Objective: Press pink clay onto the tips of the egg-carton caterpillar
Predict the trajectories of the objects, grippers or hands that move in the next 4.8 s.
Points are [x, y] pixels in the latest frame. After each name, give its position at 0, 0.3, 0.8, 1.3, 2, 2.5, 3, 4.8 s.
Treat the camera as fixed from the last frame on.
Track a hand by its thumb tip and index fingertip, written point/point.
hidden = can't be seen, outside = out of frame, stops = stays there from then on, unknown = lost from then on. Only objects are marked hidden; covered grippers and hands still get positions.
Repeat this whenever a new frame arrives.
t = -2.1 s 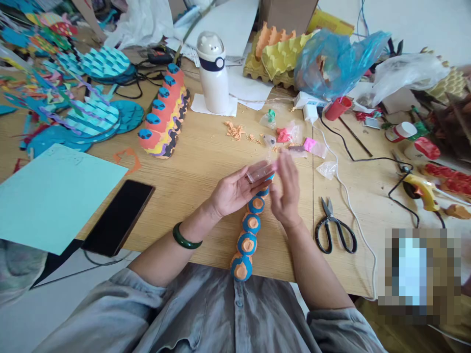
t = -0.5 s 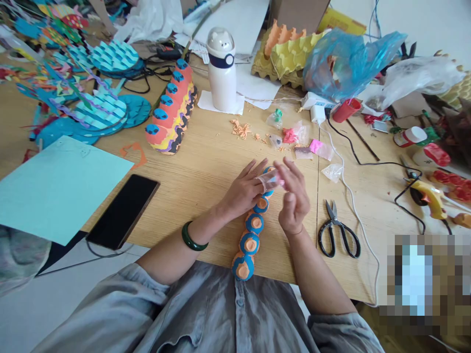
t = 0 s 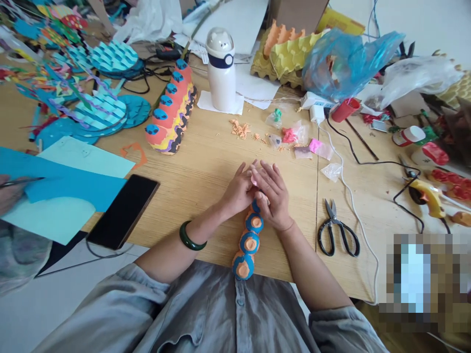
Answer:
lump of light pink clay: [255, 180] [299, 169] [296, 172] [293, 169] [275, 178] [290, 175] [291, 172] [287, 174]
small clear plastic clay wrapper: [264, 173] [262, 170] [259, 160] [259, 165] [259, 172] [262, 168] [265, 174] [284, 121]
left hand: [262, 185]/[272, 178] [262, 183]/[273, 165] [254, 168]/[266, 159] [250, 165]/[265, 159] [262, 165]/[272, 167] [257, 161]/[269, 164] [258, 163]/[274, 170] [287, 104]/[284, 111]
right hand: [259, 197]/[248, 177] [317, 173]/[295, 157] [309, 167]/[293, 163] [296, 175]/[290, 156] [283, 191]/[272, 161] [304, 169]/[284, 166] [275, 175]/[281, 165] [287, 168]/[280, 164]

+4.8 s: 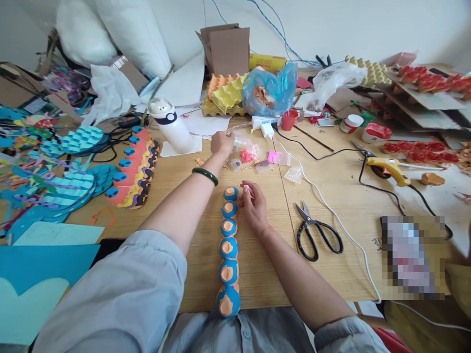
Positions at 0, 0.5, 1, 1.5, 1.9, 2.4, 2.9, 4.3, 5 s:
lump of light pink clay: [248, 190] [247, 191] [246, 192] [245, 193] [251, 184] [224, 180] hidden [215, 181] hidden
crumpled clear plastic wrapper: [294, 175] [294, 173] [295, 162] [256, 138] [256, 141] stops
left hand: [233, 132]/[233, 137] [292, 171]/[293, 166] [289, 159]/[295, 160] [253, 133]/[257, 128] [251, 159]/[260, 156] [225, 179]/[229, 171] [248, 208]/[244, 184] [202, 168]/[233, 171] [221, 172]/[229, 155]
right hand: [244, 186]/[240, 183] [240, 192]/[240, 192] [238, 194]/[239, 192] [241, 190]/[237, 188] [260, 179]/[247, 175] [264, 174]/[238, 175] [260, 176]/[227, 185] [257, 176]/[223, 185] [223, 189]/[207, 183]

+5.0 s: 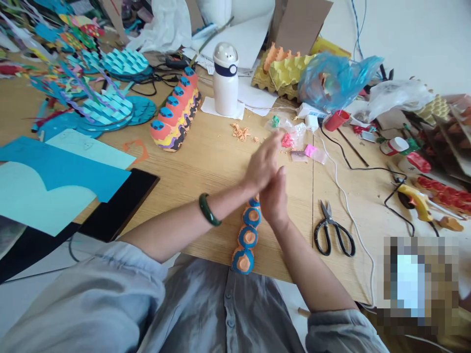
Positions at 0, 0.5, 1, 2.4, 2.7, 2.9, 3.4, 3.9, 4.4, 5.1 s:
lump of light pink clay: hidden hidden [276, 176] [271, 154] [276, 167] [280, 176] [304, 182] [324, 188] [274, 175] [264, 181]
left hand: [278, 144]/[284, 131] [290, 152]/[291, 167] [284, 182]/[287, 169] [276, 156]/[279, 144] [285, 161]/[286, 147] [274, 169]/[278, 158] [253, 178]/[262, 170] [268, 173]/[278, 169] [271, 180]/[273, 161] [269, 168]/[265, 183]
right hand: [281, 160]/[259, 149] [274, 169]/[269, 175] [285, 174]/[283, 170] [281, 158]/[259, 148] [264, 160]/[256, 163] [277, 175]/[272, 176] [326, 234]/[335, 232] [316, 184]/[316, 180] [268, 181]/[282, 153] [267, 188]/[267, 178]

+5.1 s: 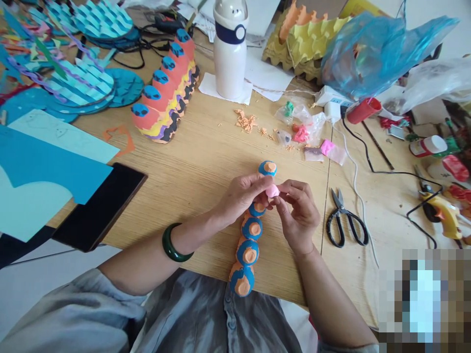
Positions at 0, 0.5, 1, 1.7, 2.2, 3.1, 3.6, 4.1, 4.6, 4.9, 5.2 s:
lump of light pink clay: [272, 191] [276, 192] [276, 190] [283, 185] [278, 192] [281, 189] [281, 190] [286, 193] [293, 181] [285, 185] [281, 190]
left hand: [282, 180]/[274, 193] [282, 181]/[274, 193] [284, 190]/[276, 187] [280, 192]/[285, 170] [285, 191]/[278, 187] [283, 189]/[280, 185] [283, 189]/[281, 182] [275, 176]/[271, 176] [272, 169]/[277, 178] [279, 188]/[286, 186] [285, 192]/[285, 198]
right hand: [275, 198]/[277, 188] [270, 201]/[276, 182] [272, 198]/[276, 185] [291, 184]/[283, 193] [275, 198]/[279, 188] [276, 196]/[283, 185] [274, 196]/[279, 187] [289, 190]/[288, 192] [299, 181]/[290, 183] [291, 181]/[283, 187] [283, 191]/[278, 183]

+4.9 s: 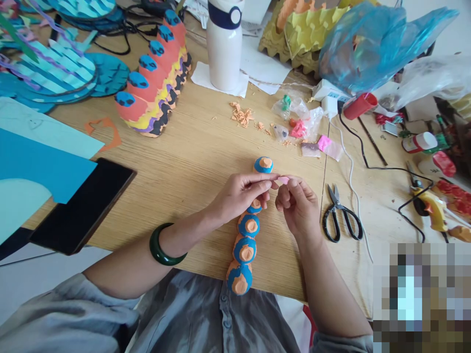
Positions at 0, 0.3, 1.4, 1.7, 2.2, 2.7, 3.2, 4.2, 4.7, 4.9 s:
lump of light pink clay: [283, 180] [279, 186] [272, 190] [270, 189] [256, 183] [245, 178] [246, 179] [261, 182] [272, 185] [278, 183]
left hand: [277, 184]/[284, 182] [283, 188]/[282, 194] [281, 188]/[267, 199] [284, 188]/[268, 197] [265, 164]/[261, 181] [260, 176]/[265, 161] [260, 178]/[264, 164] [258, 166]/[267, 154] [275, 177]/[284, 157] [280, 183]/[284, 174]
right hand: [290, 177]/[280, 183] [281, 187]/[276, 179] [270, 194]/[268, 188] [269, 194]/[267, 185] [280, 167]/[278, 168] [287, 161]/[286, 160] [283, 165]/[282, 165] [284, 169]/[278, 159] [266, 190]/[268, 180] [275, 188]/[275, 180]

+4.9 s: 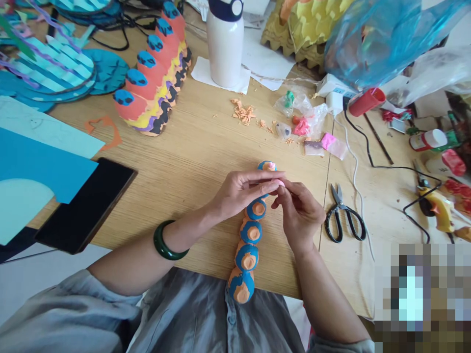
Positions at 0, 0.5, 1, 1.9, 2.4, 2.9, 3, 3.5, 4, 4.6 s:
lump of light pink clay: [280, 183] [274, 182] [273, 183] [272, 189] [246, 163] [247, 170] [247, 171] [248, 177] [257, 181] [271, 187]
small bit of pink clay: hidden hidden hidden hidden [283, 175] [266, 186] [265, 185] [264, 187] [265, 185] hidden
left hand: [282, 184]/[286, 174] [283, 188]/[281, 176] [282, 192]/[283, 178] [275, 193]/[283, 186] [252, 156]/[257, 152] [257, 164]/[262, 159] [259, 166]/[264, 162] [268, 184]/[269, 173] [258, 171]/[267, 165] [283, 184]/[285, 166]
right hand: [277, 189]/[276, 181] [275, 190]/[280, 184] [282, 183]/[282, 188] [279, 186]/[277, 190] [291, 176]/[282, 174] [267, 188]/[266, 187] [267, 188]/[264, 188] [265, 190]/[263, 182] [265, 189]/[263, 183] [270, 197]/[273, 182]

